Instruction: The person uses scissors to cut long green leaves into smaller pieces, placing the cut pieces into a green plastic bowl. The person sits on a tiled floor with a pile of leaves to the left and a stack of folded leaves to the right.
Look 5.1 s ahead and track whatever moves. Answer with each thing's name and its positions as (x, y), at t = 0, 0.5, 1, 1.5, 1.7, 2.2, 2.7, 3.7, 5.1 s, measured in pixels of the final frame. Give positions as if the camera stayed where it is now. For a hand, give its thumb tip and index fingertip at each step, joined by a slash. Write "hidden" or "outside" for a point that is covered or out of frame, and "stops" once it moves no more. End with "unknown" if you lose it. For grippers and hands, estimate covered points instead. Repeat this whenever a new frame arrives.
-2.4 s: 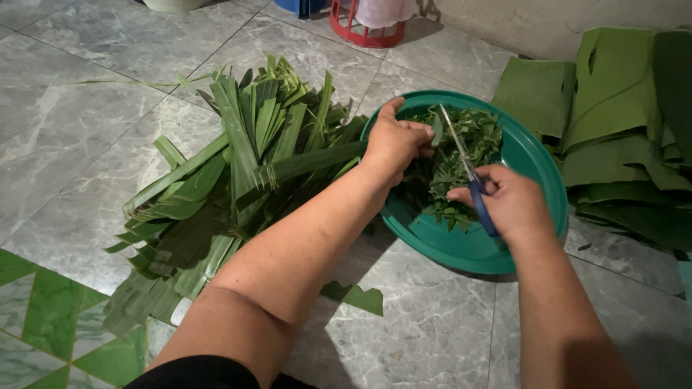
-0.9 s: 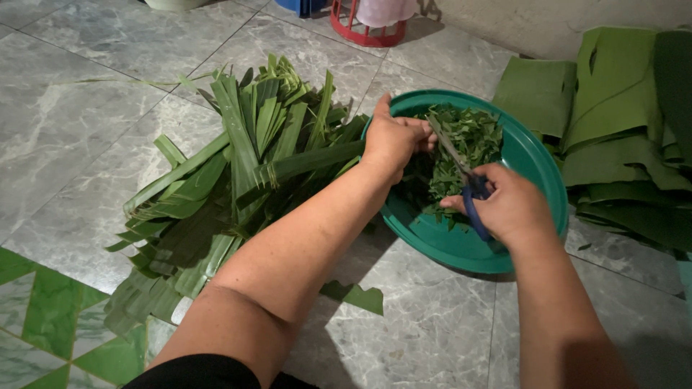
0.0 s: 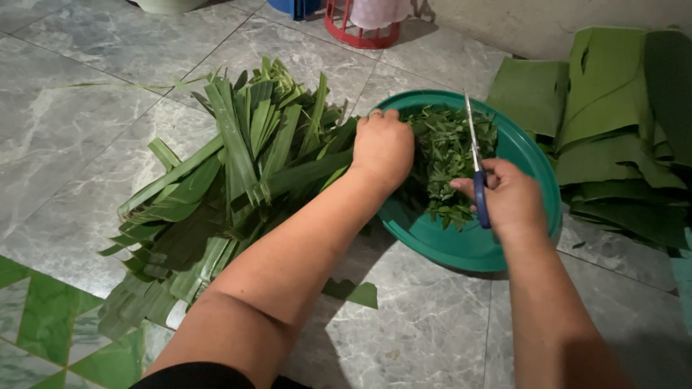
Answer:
wide dark green leaf strip: (306, 172) (303, 171) (304, 170) (297, 188) (297, 184) (293, 180) (292, 191) (289, 180) (293, 193)
long narrow green leaf strip: hidden hidden hidden hidden hidden hidden hidden (317, 158) (333, 161)
left hand: (400, 142)/(398, 140) (395, 138)/(396, 135) (405, 146)/(397, 138) (397, 132)/(403, 120) (399, 128)/(406, 123) (389, 132)/(389, 133) (391, 124)/(391, 123) (389, 126)/(393, 122) (427, 137)/(420, 121)

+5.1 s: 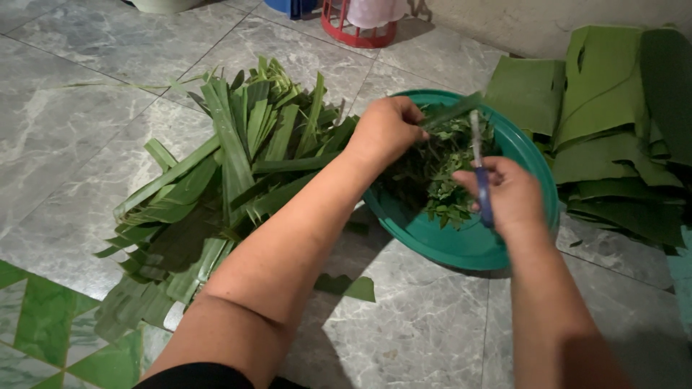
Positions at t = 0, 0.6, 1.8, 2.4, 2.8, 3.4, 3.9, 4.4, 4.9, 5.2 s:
blue-handled scissors: (480, 168) (525, 142) (485, 155) (482, 158) (479, 163) (474, 165) (468, 166) stops
long narrow green leaf strip: (330, 160) (341, 157) (392, 173) (352, 150) stops
short green leaf strip: (450, 112) (471, 152) (442, 98) (435, 155) (434, 154) (431, 155) (425, 156) stops
left hand: (424, 136)/(417, 120) (438, 166)/(437, 153) (428, 111)/(424, 120) (443, 142)/(443, 147) (433, 148)/(434, 153) (437, 141)/(438, 146) (434, 137)/(435, 143) (431, 133)/(433, 139) stops
right hand: (457, 177)/(471, 165) (493, 154)/(501, 152) (463, 174)/(477, 164) (460, 173)/(472, 169) (456, 178)/(471, 173) (450, 184)/(471, 175) (446, 190)/(470, 179) (444, 191)/(470, 178) (443, 193)/(467, 181) (445, 188)/(465, 175)

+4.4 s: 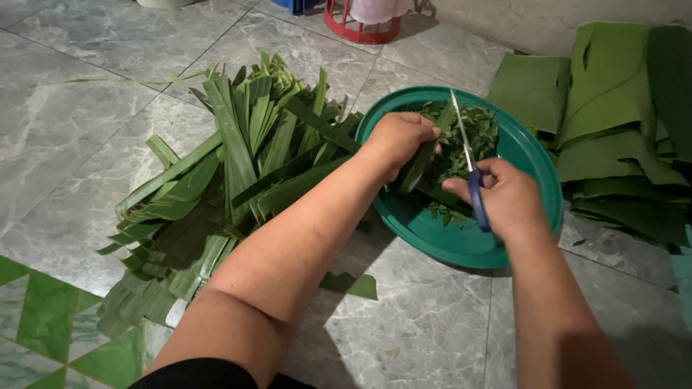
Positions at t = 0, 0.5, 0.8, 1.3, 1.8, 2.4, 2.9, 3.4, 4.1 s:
left hand: (435, 129)/(437, 135) (437, 126)/(438, 133) (436, 125)/(436, 130) (433, 120)/(435, 125) (433, 118)/(436, 124) (442, 131)/(441, 127) (435, 125)/(439, 121) (433, 123)/(435, 119) (432, 118)/(429, 115)

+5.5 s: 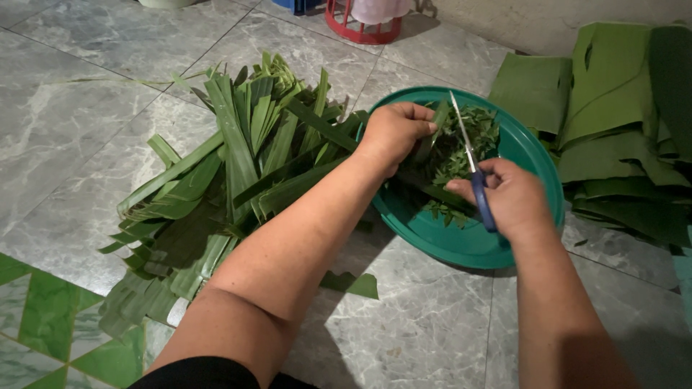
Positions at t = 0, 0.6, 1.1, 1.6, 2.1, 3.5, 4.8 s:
short green leaf strip: (432, 135) (427, 138) (449, 120) (442, 121) (440, 128) (433, 137) (450, 123)

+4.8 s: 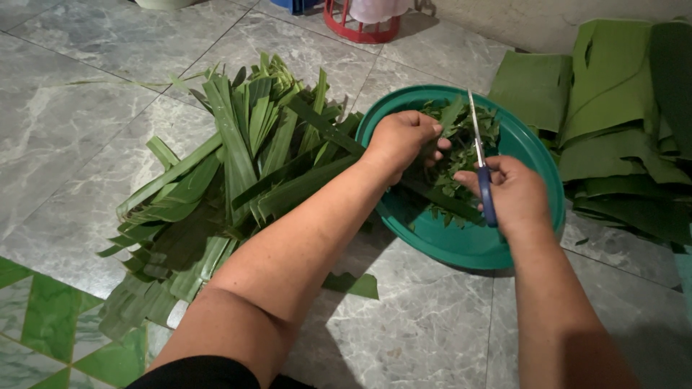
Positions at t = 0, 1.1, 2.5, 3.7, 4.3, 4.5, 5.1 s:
blue-handled scissors: (480, 160) (474, 162) (472, 163) stops
short green leaf strip: (448, 122) (437, 130) (434, 140) (431, 140) (436, 132) (435, 131) (435, 126)
left hand: (438, 124)/(440, 131) (434, 120)/(438, 127) (439, 128)/(439, 134) (435, 121)/(436, 128) (434, 123)/(437, 122) (430, 124)/(436, 122) (427, 123)/(426, 108)

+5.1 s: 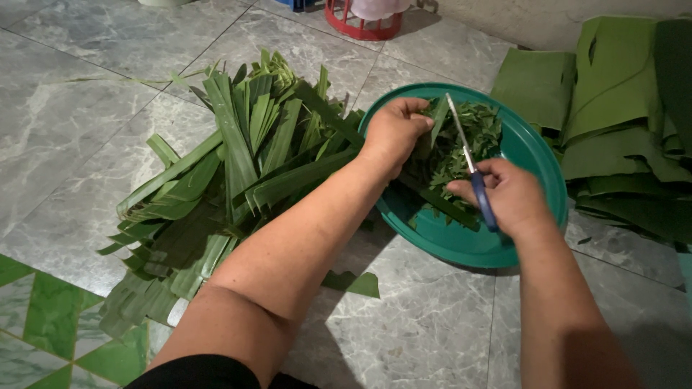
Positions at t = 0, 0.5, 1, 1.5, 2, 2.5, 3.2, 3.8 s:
left hand: (430, 120)/(429, 105) (428, 120)/(418, 96) (427, 118)/(412, 91) (430, 124)/(409, 89) (428, 123)/(405, 86) (427, 120)/(405, 87) (428, 120)/(402, 86) (427, 117)/(398, 84)

